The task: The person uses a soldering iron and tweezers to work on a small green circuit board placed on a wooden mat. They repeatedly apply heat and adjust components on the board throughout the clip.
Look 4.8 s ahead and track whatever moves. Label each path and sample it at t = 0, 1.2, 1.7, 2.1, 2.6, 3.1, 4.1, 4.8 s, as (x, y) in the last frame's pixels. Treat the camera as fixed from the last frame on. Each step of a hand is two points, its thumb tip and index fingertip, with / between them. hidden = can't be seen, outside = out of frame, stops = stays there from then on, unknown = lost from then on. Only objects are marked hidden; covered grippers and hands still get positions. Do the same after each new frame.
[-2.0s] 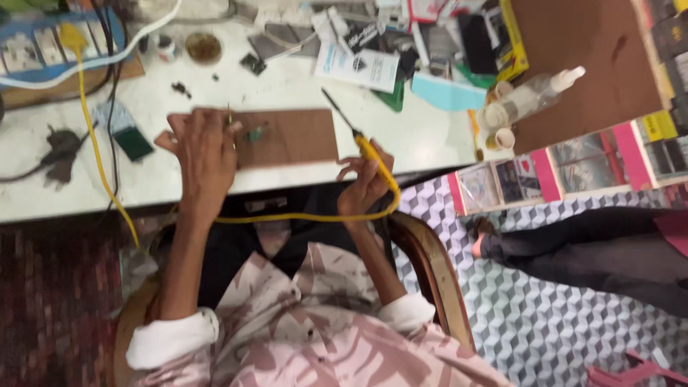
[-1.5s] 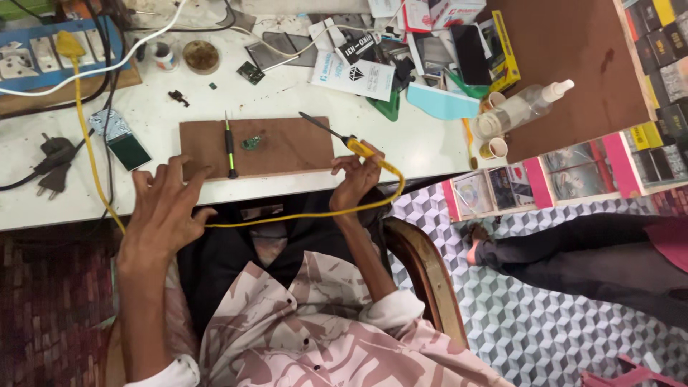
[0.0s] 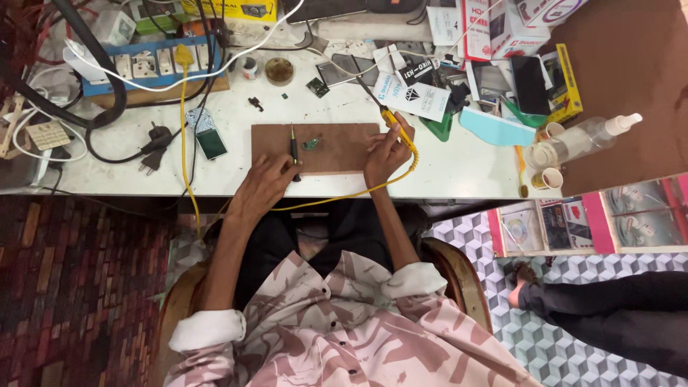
yellow soldering iron: (392, 121) (394, 114) (324, 80) (319, 78) (315, 84) (319, 85) (344, 90) (353, 86)
black and green precision screwdriver: (294, 151) (259, 113) (265, 109) (265, 111) (269, 112) (254, 107) (305, 142) (305, 139)
left hand: (283, 176)/(298, 164) (245, 107)/(258, 100) (253, 103)/(261, 100) (254, 101)/(261, 98) (257, 104)/(266, 98) (258, 108)/(265, 101) (307, 141)/(308, 130) (302, 138)/(307, 121)
right hand: (398, 126)/(395, 115) (410, 117)/(394, 108) (324, 80)/(323, 69) (318, 83)/(318, 70) (316, 86)/(312, 74) (317, 86)/(314, 74) (341, 92)/(341, 77) (350, 90)/(346, 76)

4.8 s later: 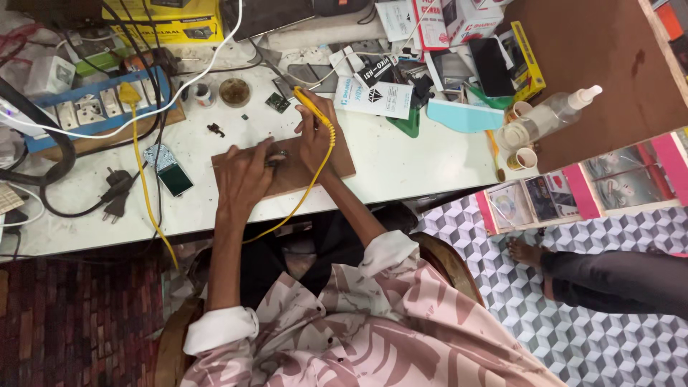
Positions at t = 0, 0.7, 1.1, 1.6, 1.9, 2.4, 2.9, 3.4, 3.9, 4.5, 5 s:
yellow soldering iron: (305, 100) (301, 80) (304, 98) (297, 101) (298, 100) (286, 98) (264, 110) (266, 110) (263, 114) (260, 120) (286, 98)
black and green precision screwdriver: (270, 159) (442, 264) (231, 163) (174, 135) (212, 135) (201, 136) (215, 133) (224, 134) (215, 133) (213, 131) (220, 128)
left hand: (266, 159)/(268, 141) (412, 200)/(454, 148) (363, 264)/(377, 175) (164, 115)/(143, 111) (211, 122)/(220, 119) (192, 130)/(200, 129) (216, 124)/(220, 118) (216, 126)/(225, 128) (207, 126)/(218, 125) (202, 121)/(208, 121) (207, 127)/(215, 127)
right hand: (303, 104)/(297, 92) (304, 126)/(303, 111) (299, 110)/(299, 94) (295, 105)/(294, 88) (300, 107)/(300, 92) (289, 104)/(286, 92) (269, 117)/(262, 107) (266, 118)/(262, 105) (266, 124)/(253, 103) (266, 133)/(251, 106) (287, 114)/(283, 102)

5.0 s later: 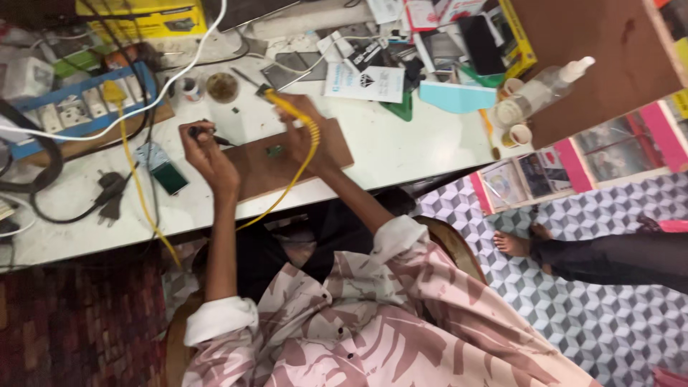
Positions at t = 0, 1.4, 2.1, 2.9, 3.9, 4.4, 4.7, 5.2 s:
yellow soldering iron: (279, 102) (344, 124) (347, 111) (345, 117) (335, 109) (349, 112) (350, 117) (347, 119)
black and green precision screwdriver: (213, 137) (226, 122) (228, 132) (227, 140) (215, 139) (211, 132) (196, 142) (206, 147)
left hand: (200, 137)/(208, 135) (204, 116)/(215, 115) (199, 121)/(213, 125) (198, 120)/(212, 127) (195, 125)/(211, 132) (203, 127)/(211, 130) (187, 142)/(197, 140) (187, 137)/(195, 129)
right hand: (282, 118)/(277, 106) (357, 128)/(349, 116) (349, 116)/(345, 105) (347, 116)/(344, 105) (332, 113)/(334, 101) (345, 115)/(351, 104) (345, 121)/(350, 111) (342, 116)/(344, 107)

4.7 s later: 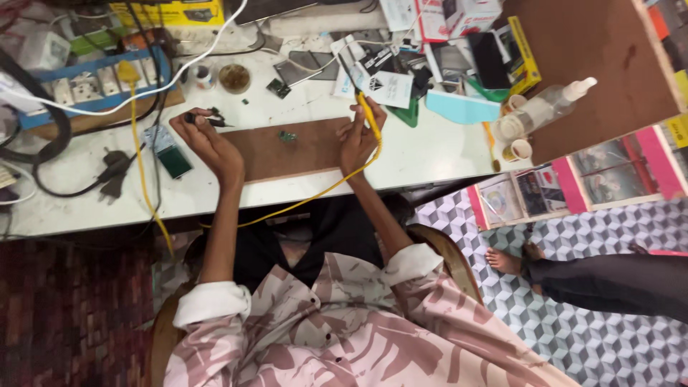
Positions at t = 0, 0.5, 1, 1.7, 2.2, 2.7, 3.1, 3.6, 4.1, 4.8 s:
yellow soldering iron: (365, 108) (362, 110) (360, 106) (353, 113) (353, 109) (358, 108) (340, 96) (306, 90) (297, 87) (293, 89)
black and green precision screwdriver: (206, 120) (216, 126) (224, 108) (221, 108) (229, 109) (240, 123) (276, 124) (301, 140) (288, 154) (234, 143)
left hand: (197, 119)/(207, 118) (197, 114)/(205, 106) (215, 114)/(219, 108) (216, 106)/(216, 107) (224, 111)/(224, 110) (238, 116)/(240, 118) (268, 123)/(278, 116) (293, 156)/(301, 148) (290, 169)/(292, 157) (228, 148)/(237, 136)
right hand: (361, 111)/(366, 101) (358, 106)/(360, 97) (356, 111)/(360, 99) (349, 114)/(353, 103) (349, 111)/(353, 100) (356, 112)/(358, 103) (337, 101)/(339, 88) (303, 97)/(300, 85) (290, 91)/(285, 84) (300, 91)/(295, 74)

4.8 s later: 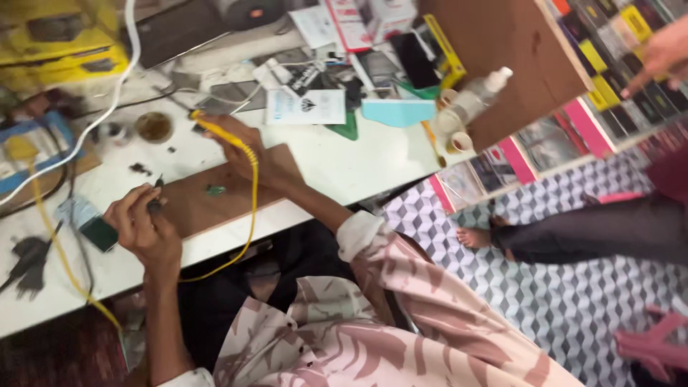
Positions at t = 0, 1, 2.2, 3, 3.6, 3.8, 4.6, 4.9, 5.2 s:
yellow soldering iron: (212, 128) (211, 130) (196, 141) (193, 142) (195, 142) (186, 143) (196, 143) stops
black and green precision screwdriver: (156, 195) (184, 165) (206, 172) (204, 171) (198, 165) (186, 167) (192, 175) stops
left hand: (150, 200)/(157, 186) (176, 179)/(183, 170) (202, 184)/(209, 173) (198, 183)/(207, 176) (205, 185)/(209, 180) (201, 181)/(203, 178) (185, 177)/(195, 173) stops
right hand: (219, 128)/(210, 112) (208, 141)/(199, 126) (203, 155)/(186, 128) (202, 166)/(180, 138) (201, 162)/(182, 131) stops

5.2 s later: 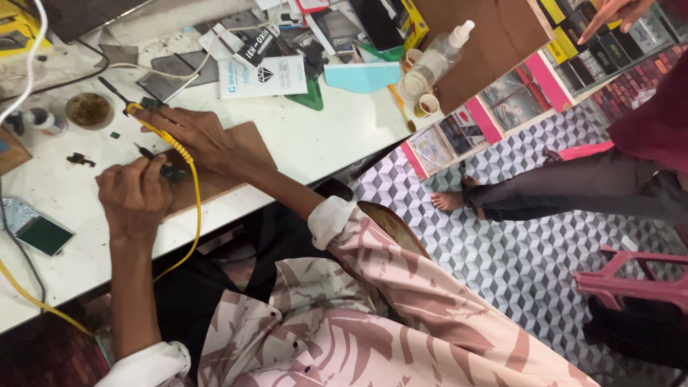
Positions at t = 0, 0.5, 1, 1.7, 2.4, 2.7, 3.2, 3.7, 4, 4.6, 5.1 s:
yellow soldering iron: (147, 120) (146, 116) (161, 119) (151, 116) (154, 121) (155, 118) (151, 120) (150, 130) (164, 125) (170, 144) (177, 133)
black and green precision screwdriver: (153, 159) (150, 151) (162, 156) (148, 154) (152, 160) (144, 154) (141, 149) (144, 162) (145, 158) (147, 167) (142, 161)
left hand: (150, 164)/(158, 160) (150, 161)/(158, 160) (166, 167)/(171, 160) (156, 162)/(163, 157) (155, 162)/(161, 164) (147, 162)/(156, 156) (146, 163)/(154, 159) (168, 183)/(168, 171) (169, 172)/(167, 165) (163, 176)/(164, 173) (154, 173)/(159, 172)
right hand: (159, 150)/(132, 105) (159, 144)/(131, 102) (172, 148)/(150, 109) (165, 139)/(141, 104) (166, 156)/(143, 103) (162, 151)/(137, 97) (162, 158)/(138, 108) (173, 141)/(147, 124) (172, 131)/(153, 123) (189, 154)/(160, 132) (195, 162)/(169, 127)

